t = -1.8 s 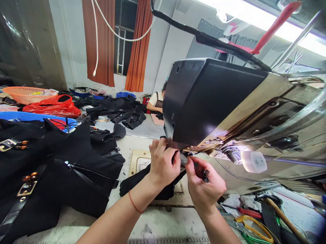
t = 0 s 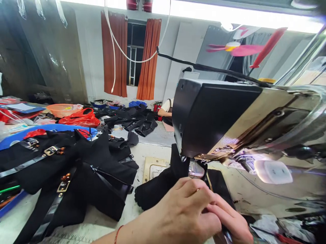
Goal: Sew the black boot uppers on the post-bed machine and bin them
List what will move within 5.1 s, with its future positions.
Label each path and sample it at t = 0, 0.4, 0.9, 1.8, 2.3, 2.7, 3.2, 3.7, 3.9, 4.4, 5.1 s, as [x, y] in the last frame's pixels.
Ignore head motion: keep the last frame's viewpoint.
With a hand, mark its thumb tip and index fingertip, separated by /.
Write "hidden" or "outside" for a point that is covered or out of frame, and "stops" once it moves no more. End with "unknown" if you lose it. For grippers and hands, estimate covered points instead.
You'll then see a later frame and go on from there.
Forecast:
black boot upper with zipper: [162, 184] [174, 185] [169, 185] [163, 185] [163, 184] [163, 184] [163, 184] [163, 184] [163, 184] [163, 185] [175, 191]
thread snips: [226, 235] [258, 232] [247, 217] [223, 210] [223, 210] [222, 209] [223, 208] [208, 184] [207, 182] [202, 180] [219, 185]
left hand: [208, 219]/[211, 224] [195, 182]/[197, 187] [186, 165]/[190, 167] [187, 165]/[189, 169] [186, 164]/[188, 170] [186, 165]/[188, 170] [186, 165]/[188, 170] [187, 164]/[189, 169] [188, 165]/[190, 168] [190, 166]/[192, 166] [190, 164]/[193, 164]
right hand: [204, 214]/[199, 202] [228, 205]/[221, 200] [227, 199]/[220, 199] [207, 194]/[202, 198] [207, 195]/[202, 198] [206, 194]/[202, 197] [206, 192]/[202, 197] [200, 171]/[195, 166] [199, 169]/[193, 165] [198, 168]/[193, 167] [206, 170]/[202, 171]

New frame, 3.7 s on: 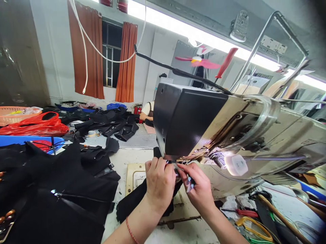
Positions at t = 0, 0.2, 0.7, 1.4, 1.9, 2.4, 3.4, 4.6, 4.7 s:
black boot upper with zipper: [148, 192] [148, 192] [148, 193] [160, 198] [171, 198] [166, 189] [151, 195] stops
thread snips: [190, 183] [188, 181] [184, 180] [198, 182] [199, 203] [219, 207] [193, 189] stops
left hand: [170, 166]/[172, 170] [171, 167]/[173, 170] [173, 168]/[174, 167] [172, 166]/[175, 165] [173, 176]/[178, 179] [179, 187]/[183, 195] [169, 166]/[172, 170] [167, 166]/[171, 172] [168, 166]/[171, 172]
right hand: [182, 172]/[177, 167] [180, 170]/[175, 166] [180, 168]/[175, 168] [186, 170]/[184, 171] [186, 186]/[185, 192] [200, 197]/[204, 205] [192, 179]/[184, 188] [193, 178]/[185, 186] [193, 177]/[184, 184]

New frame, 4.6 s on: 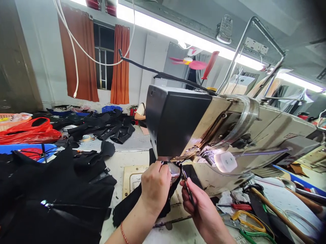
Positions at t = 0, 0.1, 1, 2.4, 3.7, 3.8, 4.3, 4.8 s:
black boot upper with zipper: [145, 198] [146, 198] [149, 200] [149, 188] [146, 197] [144, 198] [141, 196] [141, 197]
thread snips: [188, 187] [188, 187] [178, 179] [207, 224] [189, 183] [188, 183] [184, 183] [191, 186]
left hand: [162, 167]/[166, 173] [163, 167]/[167, 173] [164, 169]/[168, 171] [186, 200]/[195, 202] [164, 167]/[168, 170] stops
right hand: [187, 177]/[180, 185] [187, 176]/[179, 184] [174, 169]/[169, 168] [191, 201]/[188, 209] [191, 181]/[187, 179] [190, 183]/[187, 179] [185, 181]/[183, 178] [182, 180]/[183, 175]

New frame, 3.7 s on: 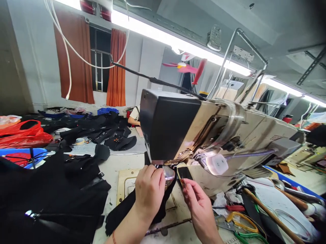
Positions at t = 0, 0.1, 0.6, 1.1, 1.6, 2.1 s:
black boot upper with zipper: [140, 202] [139, 203] [135, 201] [136, 202] [137, 202] [151, 201]
thread snips: [183, 186] [183, 187] [179, 187] [185, 189] [171, 181] [196, 191]
left hand: [159, 171]/[163, 174] [159, 171]/[162, 174] [157, 171]/[162, 176] [158, 171]/[162, 176] [159, 170]/[163, 173] [146, 162]/[148, 156]
right hand: [185, 184]/[182, 182] [185, 186]/[181, 182] [179, 184]/[178, 181] [177, 183]/[178, 178] [171, 174]/[164, 170] [185, 183]/[182, 187]

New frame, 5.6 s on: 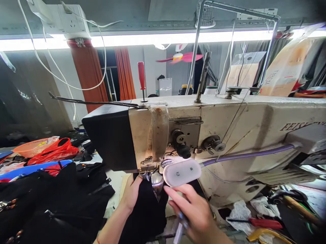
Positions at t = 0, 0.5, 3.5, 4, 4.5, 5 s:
thread snips: [181, 225] [165, 206] hidden hidden [179, 222] [173, 204]
left hand: [142, 173]/[144, 167] [142, 170]/[145, 165] [128, 178]/[127, 165] [149, 189]/[141, 166] [149, 185]/[141, 165] [150, 188]/[145, 166]
right hand: [173, 200]/[165, 189] [162, 190]/[154, 183] unknown

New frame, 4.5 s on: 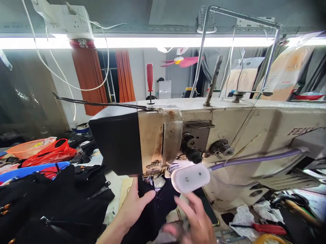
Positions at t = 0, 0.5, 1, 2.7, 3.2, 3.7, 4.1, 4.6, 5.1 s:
black boot upper with zipper: [152, 211] [152, 209] [148, 207] [95, 202] outside outside outside outside outside
thread snips: [183, 227] [176, 208] [173, 199] [186, 206] outside outside outside outside outside
left hand: [152, 188]/[143, 167] [153, 191]/[147, 168] [150, 186]/[152, 176] [94, 169]/[92, 183] outside outside outside outside outside
right hand: [165, 220]/[170, 204] [181, 204]/[164, 185] [174, 197]/[163, 181] [179, 209]/[175, 198] outside outside outside outside outside

